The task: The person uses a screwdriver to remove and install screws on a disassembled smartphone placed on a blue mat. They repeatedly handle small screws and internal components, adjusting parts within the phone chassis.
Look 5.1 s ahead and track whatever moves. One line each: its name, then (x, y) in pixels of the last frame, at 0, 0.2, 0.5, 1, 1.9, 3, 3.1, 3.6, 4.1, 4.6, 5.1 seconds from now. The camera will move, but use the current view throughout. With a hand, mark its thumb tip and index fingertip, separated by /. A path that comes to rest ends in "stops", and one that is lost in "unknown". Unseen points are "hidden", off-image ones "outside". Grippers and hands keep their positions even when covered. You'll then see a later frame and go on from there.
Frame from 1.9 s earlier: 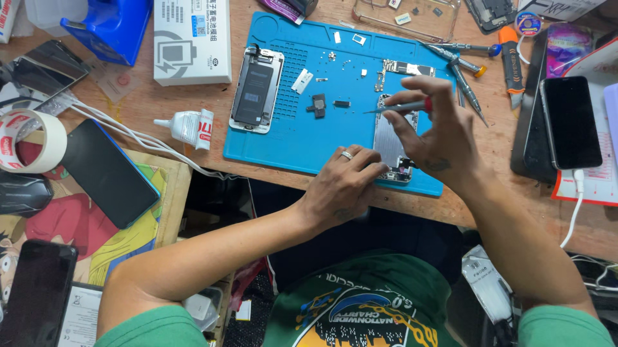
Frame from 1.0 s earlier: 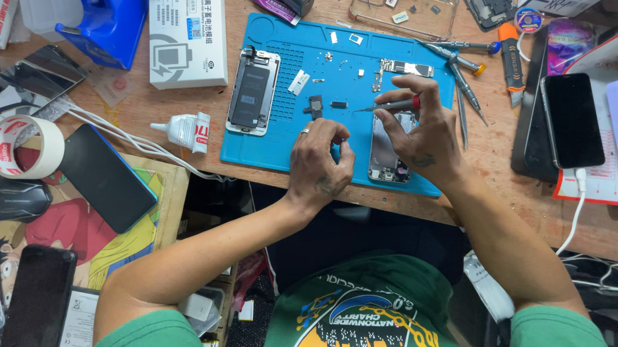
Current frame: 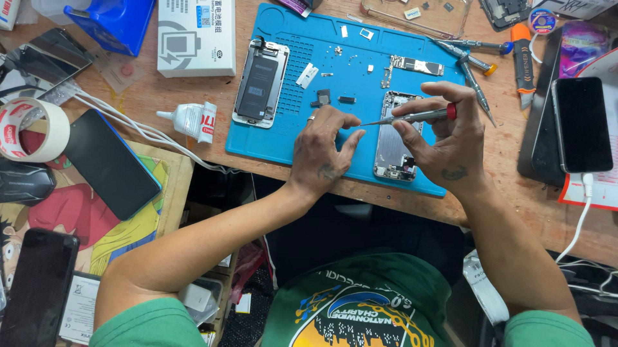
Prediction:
silver precision screwdriver with red cap: (414, 118) (415, 118) (415, 119) (415, 121) (460, 158) (443, 162) (441, 165) (415, 162) (414, 156) (410, 160) (412, 161)
left hand: (363, 134)/(356, 126) (362, 133)/(357, 132) (363, 132)/(357, 133) (363, 134)/(358, 135) (382, 175)/(384, 158) (384, 175)/(385, 165) (384, 175)/(383, 164) (383, 174)/(377, 161) (383, 175)/(374, 164) (381, 175)/(377, 164) (377, 173)/(378, 166)
right hand: (397, 125)/(426, 89) (397, 127)/(426, 89) (398, 126)/(426, 91) (397, 129)/(425, 93) (441, 157)/(480, 129) (424, 162)/(462, 131) (419, 165)/(459, 133) (406, 172)/(406, 133) (406, 162)/(405, 130) (394, 166)/(400, 146) (398, 169)/(407, 146)

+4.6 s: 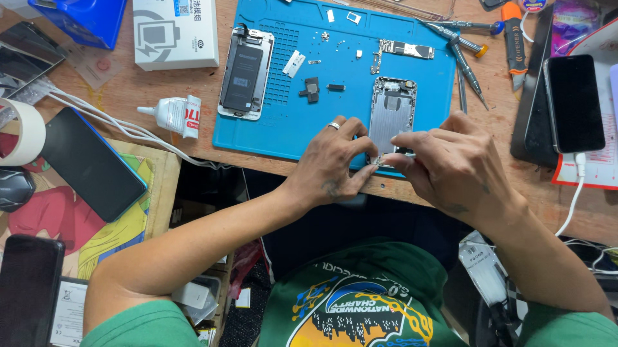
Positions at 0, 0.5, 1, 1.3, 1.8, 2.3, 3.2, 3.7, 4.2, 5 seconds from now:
silver precision screwdriver with red cap: (403, 152) (404, 154) (415, 155) (421, 153) (386, 84) (395, 89) (407, 105) (410, 107) (436, 150) (411, 151)
left hand: (373, 168)/(369, 157) (369, 166)/(370, 158) (358, 168)/(366, 155) (370, 168)/(365, 162) (367, 165)/(368, 155) (360, 139)/(353, 134) (352, 120)/(345, 122) (354, 125)/(345, 113) (371, 166)/(369, 146) (371, 168)/(364, 149)
right hand: (386, 158)/(392, 138) (390, 162)/(399, 138) (398, 169)/(413, 139) (405, 167)/(420, 131) (371, 89)/(393, 63) (379, 94)/(405, 67) (389, 113)/(417, 85) (391, 113)/(421, 87) (419, 155)/(445, 125) (391, 159)/(406, 125)

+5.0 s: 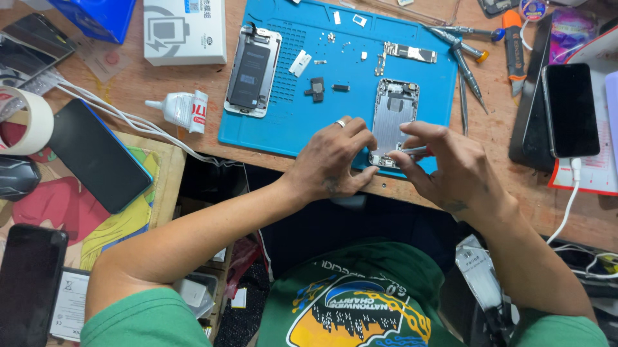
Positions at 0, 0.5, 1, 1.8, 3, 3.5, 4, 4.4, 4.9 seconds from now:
silver precision screwdriver with red cap: (412, 151) (404, 145) (400, 146) (403, 147) (369, 81) (371, 82) (409, 90) (403, 96) (402, 99)
left hand: (373, 168)/(366, 149) (368, 166)/(366, 146) (368, 166)/(366, 145) (368, 164)/(366, 145) (365, 163)/(364, 147) (369, 163)/(366, 149) (354, 119)/(341, 109) (354, 117)/(344, 111) (351, 116)/(345, 115)
right hand: (392, 159)/(408, 126) (380, 152)/(393, 129) (386, 151)/(394, 134) (387, 156)/(403, 138) (356, 87)/(372, 61) (357, 88)/(374, 60) (391, 95)/(421, 66) (387, 100)/(416, 67) (386, 104)/(412, 70)

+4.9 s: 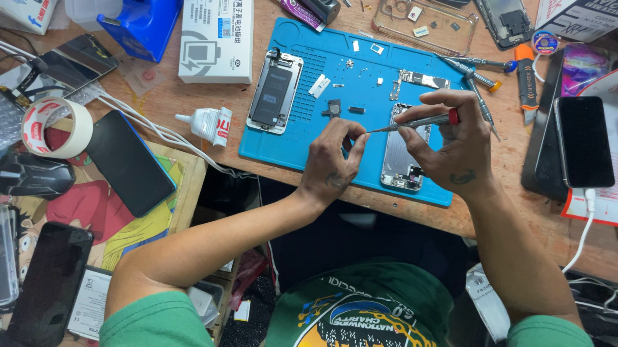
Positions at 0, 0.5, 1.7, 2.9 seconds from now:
silver precision screwdriver with red cap: (417, 123) (418, 123) (410, 133) (425, 169)
left hand: (368, 137)/(363, 136) (367, 138)/(362, 138) (372, 145)/(368, 140) (370, 173)/(379, 164)
right hand: (401, 127)/(427, 98) (402, 128)/(429, 97) (391, 137)/(419, 106) (406, 177)/(426, 144)

